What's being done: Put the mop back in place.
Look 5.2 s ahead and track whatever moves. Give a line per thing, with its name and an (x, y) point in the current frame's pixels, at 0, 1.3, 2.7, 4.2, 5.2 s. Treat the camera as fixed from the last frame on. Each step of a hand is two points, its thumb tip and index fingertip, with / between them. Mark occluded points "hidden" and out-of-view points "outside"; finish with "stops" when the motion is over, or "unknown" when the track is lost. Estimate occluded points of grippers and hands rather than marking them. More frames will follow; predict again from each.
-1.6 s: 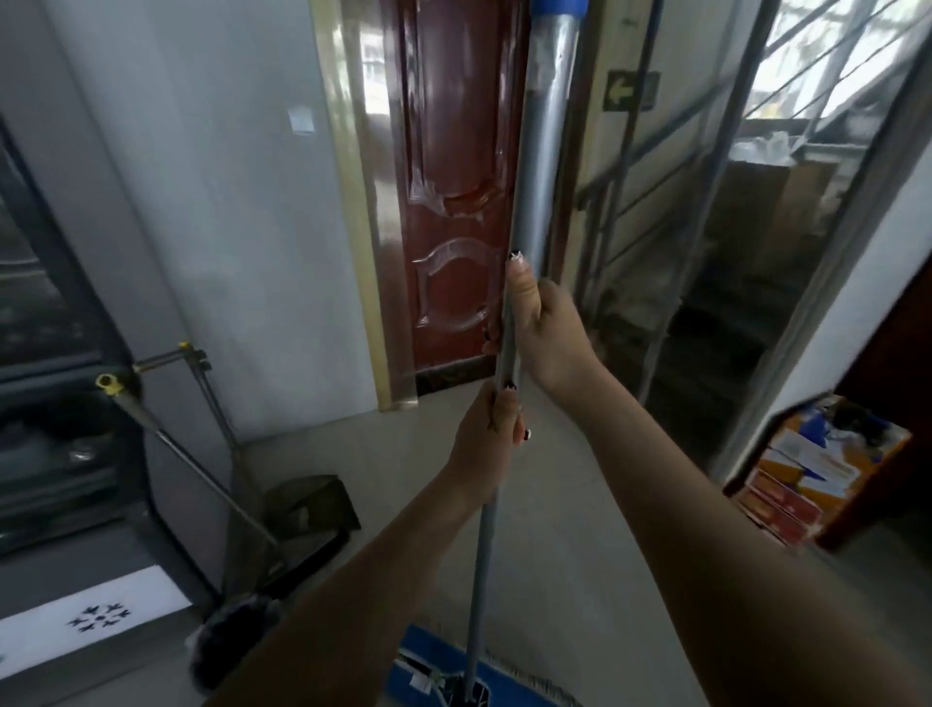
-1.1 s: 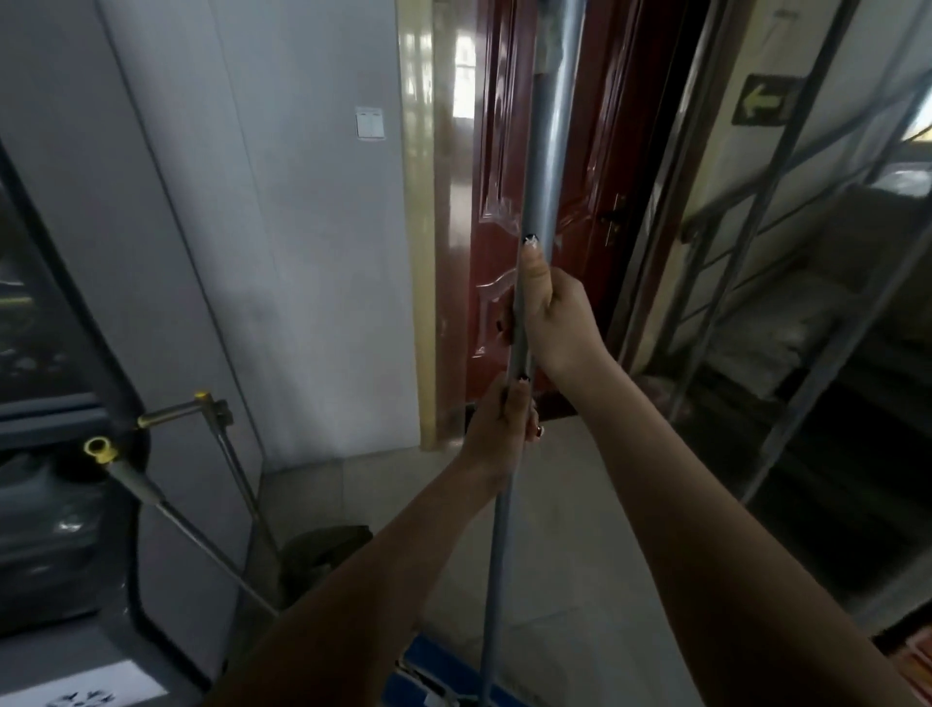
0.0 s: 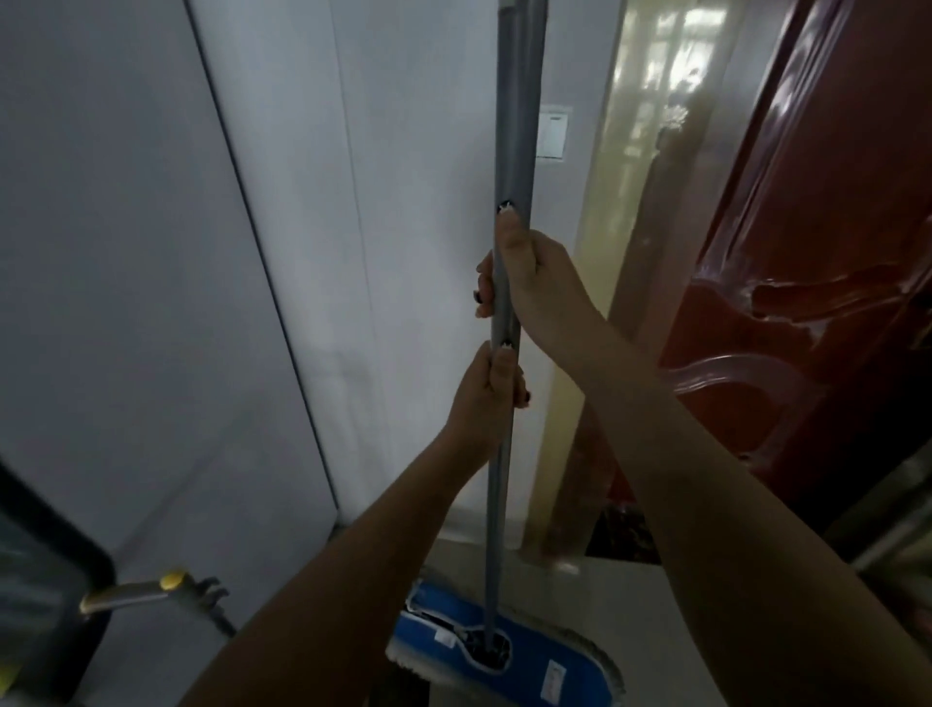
blue flat mop with metal pole: (502, 394) (416, 374) (464, 359) (431, 486) (431, 486)
left hand: (505, 343)/(520, 369) (418, 332)/(430, 341) (469, 317)/(463, 340) (214, 552)/(194, 539) outside
right hand: (494, 206)/(482, 269) (412, 273)/(407, 285) (473, 279)/(470, 302) (265, 495)/(286, 463) outside/(74, 699)

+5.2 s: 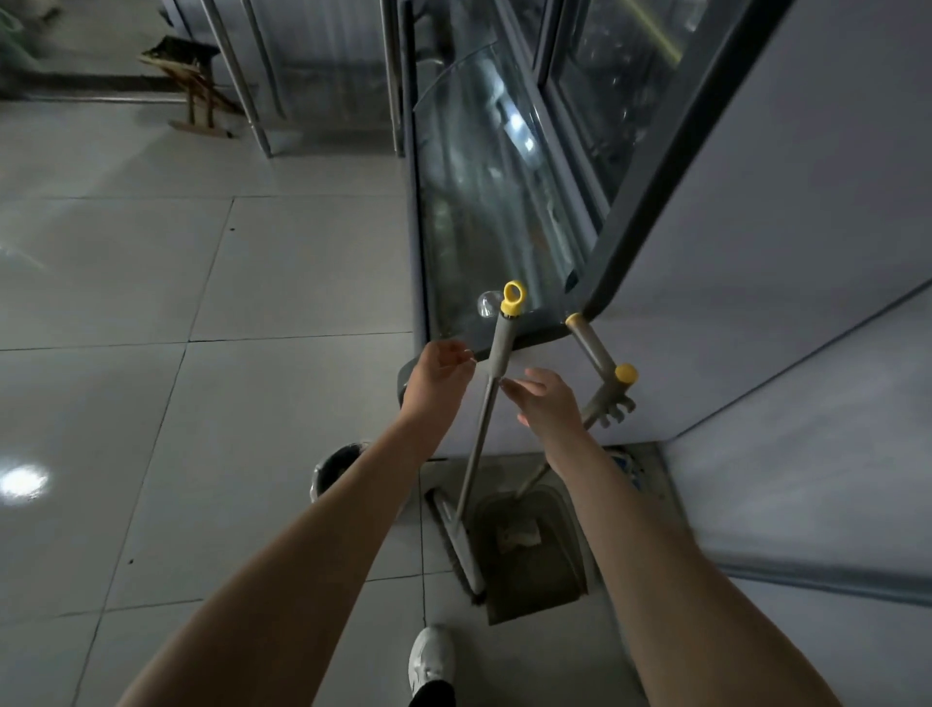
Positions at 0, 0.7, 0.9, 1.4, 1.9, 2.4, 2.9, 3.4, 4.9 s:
grey broom with yellow hanging loop: (481, 437) (481, 415) (481, 416) (486, 417) (520, 432) (603, 455) (636, 452) (630, 423) (614, 418)
left hand: (471, 361)/(463, 346) (504, 339)/(499, 314) (511, 339)/(508, 320) (516, 354)/(515, 330) (562, 365)/(562, 340) (643, 383)/(644, 363) (620, 431)/(595, 358) (627, 438)/(618, 351) (614, 429)/(619, 355)
right hand: (497, 373)/(520, 365) (484, 366)/(496, 368) (488, 365)/(497, 368) (495, 373)/(498, 372) (531, 385)/(530, 382) (630, 394)/(618, 393) (664, 385)/(658, 382) (658, 362)/(650, 353) (628, 415)/(622, 348)

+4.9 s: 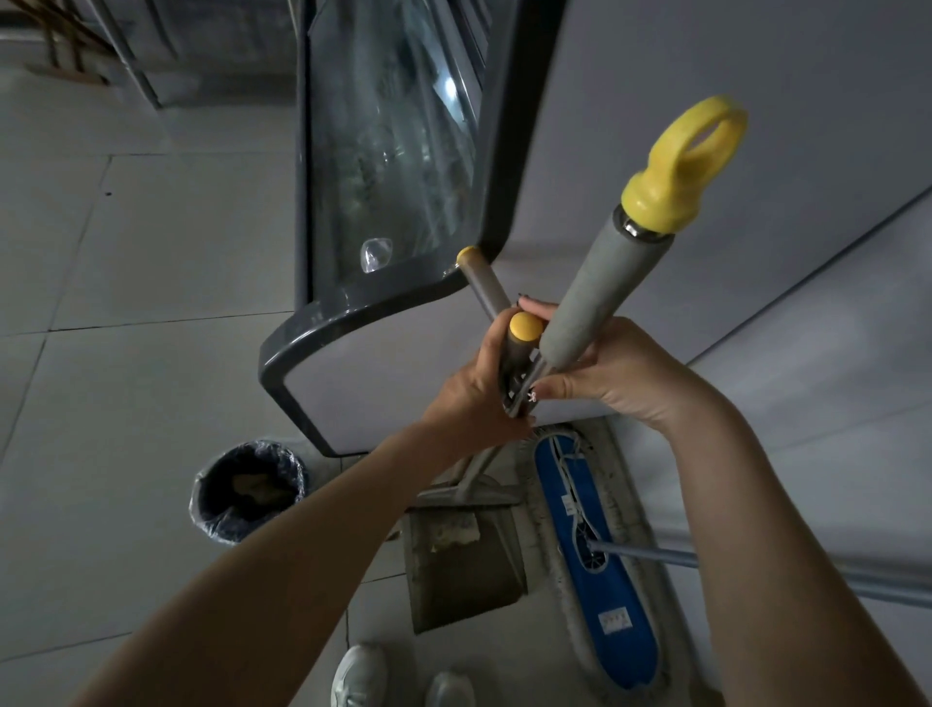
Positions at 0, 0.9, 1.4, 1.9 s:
left hand: (526, 412)/(520, 307) (525, 403)/(509, 294) (527, 413)/(512, 299) (464, 380)/(433, 285)
right hand: (529, 394)/(516, 293) (523, 386)/(514, 317) (519, 387)/(519, 320) (509, 372)/(551, 300)

